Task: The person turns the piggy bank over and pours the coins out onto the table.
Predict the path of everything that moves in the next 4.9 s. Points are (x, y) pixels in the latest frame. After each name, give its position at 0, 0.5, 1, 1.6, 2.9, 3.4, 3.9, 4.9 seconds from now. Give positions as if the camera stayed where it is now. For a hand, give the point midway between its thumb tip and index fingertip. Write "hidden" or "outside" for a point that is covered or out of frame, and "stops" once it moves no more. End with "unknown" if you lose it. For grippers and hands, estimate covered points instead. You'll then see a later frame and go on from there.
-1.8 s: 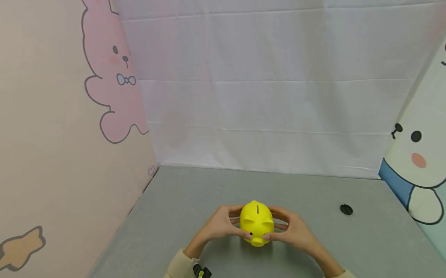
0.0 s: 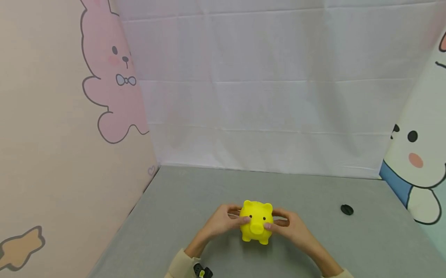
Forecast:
yellow piggy bank: (256, 222) (255, 217) (255, 218) (254, 221) (255, 219) (255, 225) (255, 220) (306, 215)
left hand: (249, 214) (247, 217) (248, 217) (246, 216) (246, 214) (246, 219) (247, 218) (299, 213)
right hand: (264, 216) (263, 220) (263, 220) (262, 218) (262, 218) (262, 219) (263, 220) (315, 215)

